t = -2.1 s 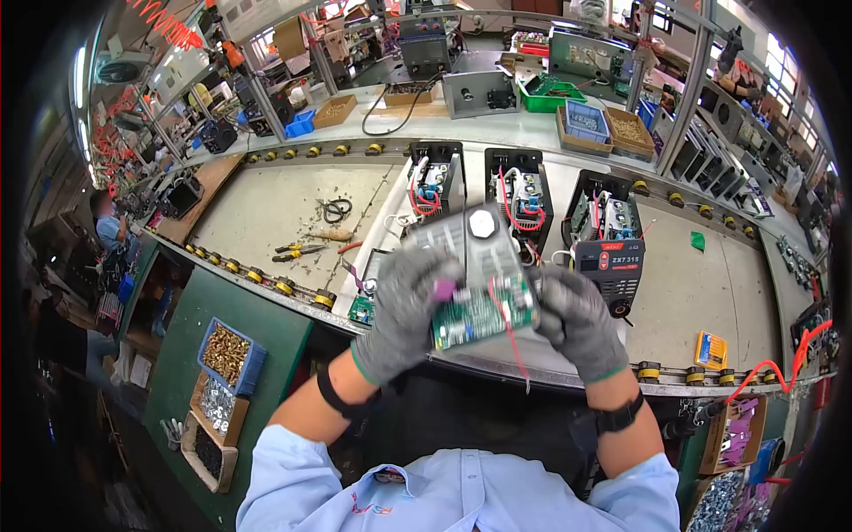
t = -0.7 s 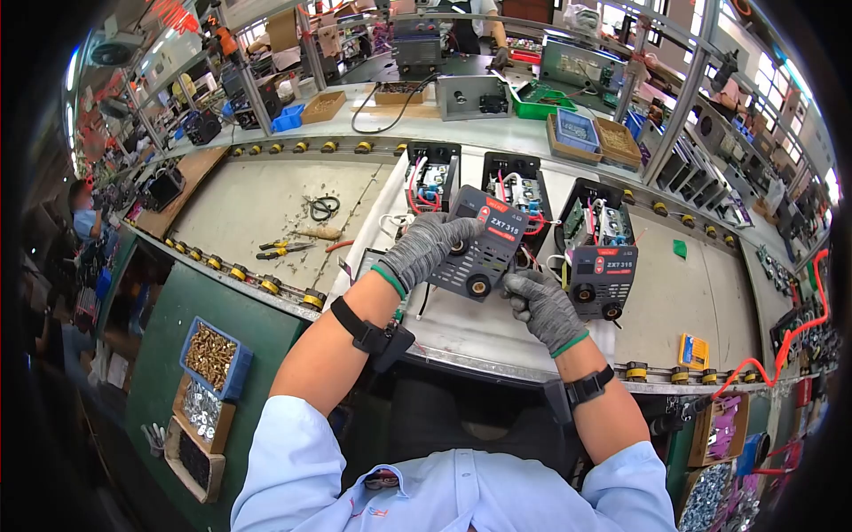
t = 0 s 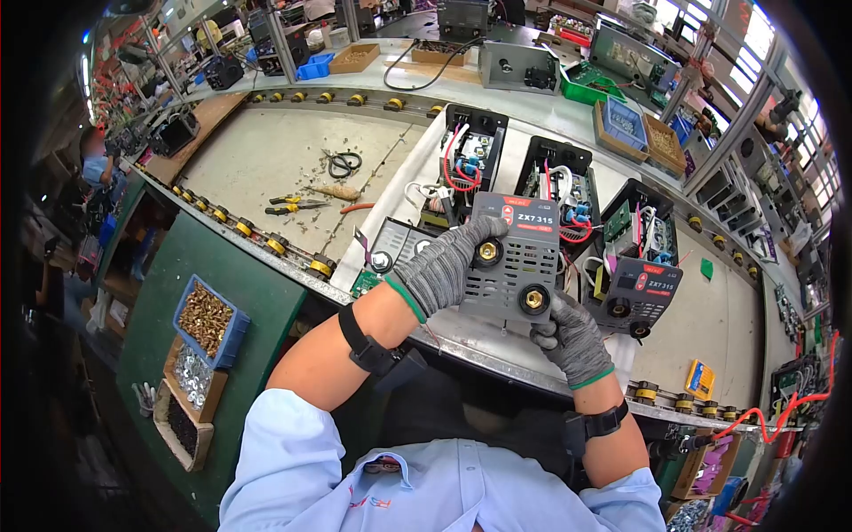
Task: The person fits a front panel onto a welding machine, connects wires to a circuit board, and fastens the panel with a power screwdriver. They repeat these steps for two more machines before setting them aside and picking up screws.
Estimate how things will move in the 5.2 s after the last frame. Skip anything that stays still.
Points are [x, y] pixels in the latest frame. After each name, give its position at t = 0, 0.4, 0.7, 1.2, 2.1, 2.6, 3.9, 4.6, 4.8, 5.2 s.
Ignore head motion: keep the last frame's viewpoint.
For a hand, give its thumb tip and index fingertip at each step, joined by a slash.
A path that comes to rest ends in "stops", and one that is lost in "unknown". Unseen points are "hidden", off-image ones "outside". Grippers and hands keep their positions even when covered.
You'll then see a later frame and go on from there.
gray ZX7-315 front panel: [513, 258] [518, 261] [517, 262] [521, 266] [532, 265] [532, 263] [540, 265] [563, 278] [541, 285] [538, 282]
left hand: [504, 225]/[511, 237] [508, 233]/[511, 240] [506, 237]/[509, 242] [508, 243]/[514, 245] [517, 239]/[525, 246] [513, 237]/[530, 251] [523, 243]/[535, 248] [564, 308]/[540, 251] [548, 309]/[539, 261] [535, 310]/[528, 267]
right hand: [553, 296]/[541, 290] [557, 297]/[545, 291] [560, 297]/[543, 292] [557, 301]/[549, 298] [569, 279]/[552, 289] [564, 284]/[542, 286] [576, 276]/[559, 284] [627, 299]/[617, 287] [556, 239]/[552, 230] [494, 234]/[533, 230]

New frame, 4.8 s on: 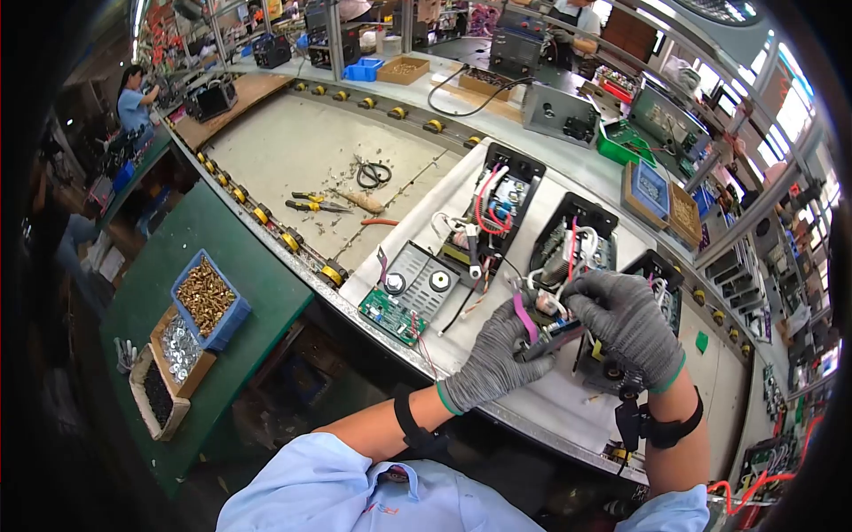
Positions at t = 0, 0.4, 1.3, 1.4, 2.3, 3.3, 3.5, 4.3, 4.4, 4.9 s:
gray ZX7-315 front panel: [550, 340] [549, 337] [561, 323] [567, 323] [559, 330] stops
left hand: [552, 363]/[552, 317] [539, 362]/[540, 320] [546, 328]/[542, 308] [555, 328]/[548, 311] [440, 318]/[442, 309] [433, 344]/[433, 333] [435, 339]/[435, 328] [446, 275]/[432, 270] [466, 249]/[436, 232] [497, 273]/[474, 264]
right hand: [576, 301]/[573, 292] [514, 282]/[551, 285] [583, 261]/[605, 272] [586, 255]/[610, 269] [490, 408]/[483, 410] [478, 335]/[471, 330] [461, 328]/[455, 322] [451, 356]/[454, 349] [451, 353]/[452, 345] [465, 359]/[464, 347]

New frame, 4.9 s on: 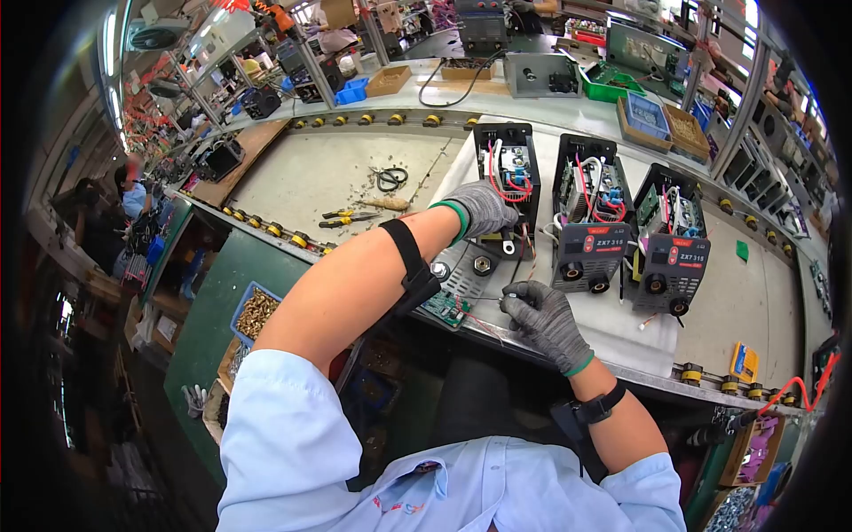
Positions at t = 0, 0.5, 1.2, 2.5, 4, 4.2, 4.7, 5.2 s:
gray ZX7-315 front panel: [461, 283] [461, 283] [478, 328] [479, 213] [461, 225] [470, 222] [484, 224] [489, 224]
left hand: [517, 220]/[497, 220] [409, 311]/[408, 263] [452, 334]/[462, 311] [448, 196]/[465, 169] [441, 191]/[451, 207] [448, 194]/[452, 210] [449, 198]/[470, 212] [457, 205]/[469, 217]
right hand: [509, 303]/[507, 295] [552, 300]/[547, 293] [541, 313]/[527, 311] [517, 228]/[514, 229] [482, 231]/[471, 242] [492, 230]/[481, 238] [519, 233]/[493, 233] [520, 254]/[507, 242]

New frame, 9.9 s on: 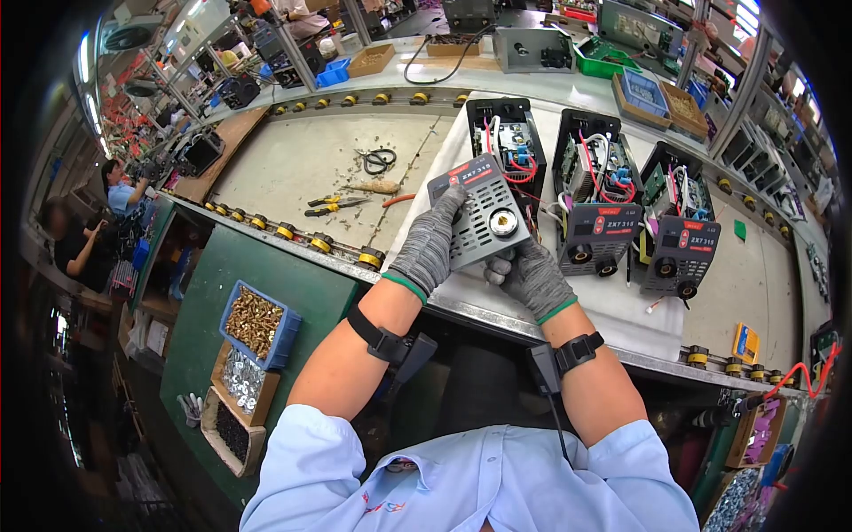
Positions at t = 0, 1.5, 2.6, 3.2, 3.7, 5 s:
gray ZX7-315 front panel: [478, 210] [468, 221] [487, 233] [465, 242] [466, 249] [433, 176]
left hand: [461, 187]/[471, 200] [456, 193]/[482, 192] [462, 186]/[455, 190] [468, 190]/[447, 189] [435, 156]/[411, 181] [433, 145]/[440, 182]
right hand: [524, 225]/[501, 229] [509, 234]/[505, 245] [497, 274]/[499, 244] [489, 259]/[493, 245] [487, 254]/[493, 236] [500, 103]/[510, 117]

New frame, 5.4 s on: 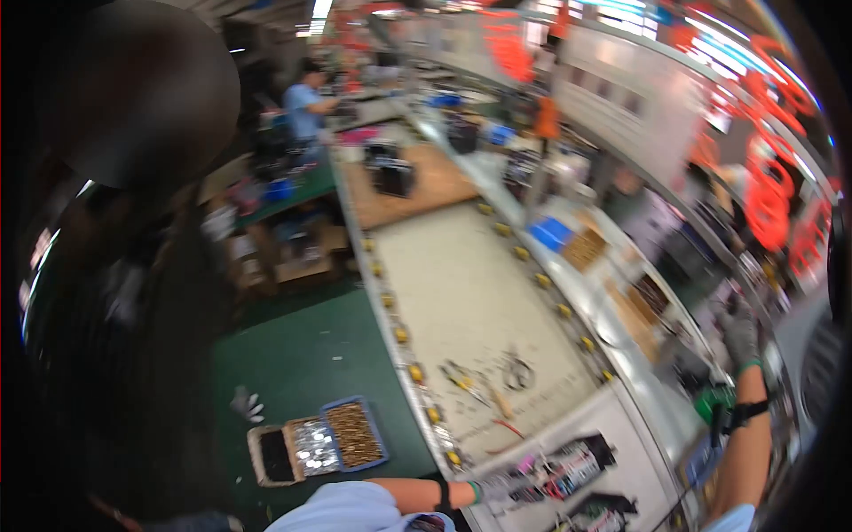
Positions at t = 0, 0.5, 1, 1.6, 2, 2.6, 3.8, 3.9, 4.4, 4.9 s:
gray ZX7-315 front panel: [513, 487] [524, 484] [532, 492] [525, 494] [524, 494] [520, 494] [531, 496] stops
pneumatic power screwdriver: [736, 309] [736, 261] [672, 444] [620, 467] [607, 471] [605, 471] [680, 479] [687, 496] outside outside
left hand: [540, 481]/[536, 480] [539, 476]/[543, 474] [536, 466]/[530, 480] [524, 462]/[526, 487] [520, 461]/[524, 486] [517, 462]/[519, 485] [524, 473]/[508, 472] [526, 473]/[517, 461] outside/[598, 527] [604, 526]/[593, 512]
right hand: [716, 308]/[725, 296] [727, 242]/[734, 228] [680, 426]/[678, 423] [629, 447]/[630, 452] [610, 458]/[613, 461] [605, 459]/[610, 464] [687, 461]/[688, 462] [692, 483]/[690, 485] [634, 531]/[634, 531] [627, 517]/[626, 516]

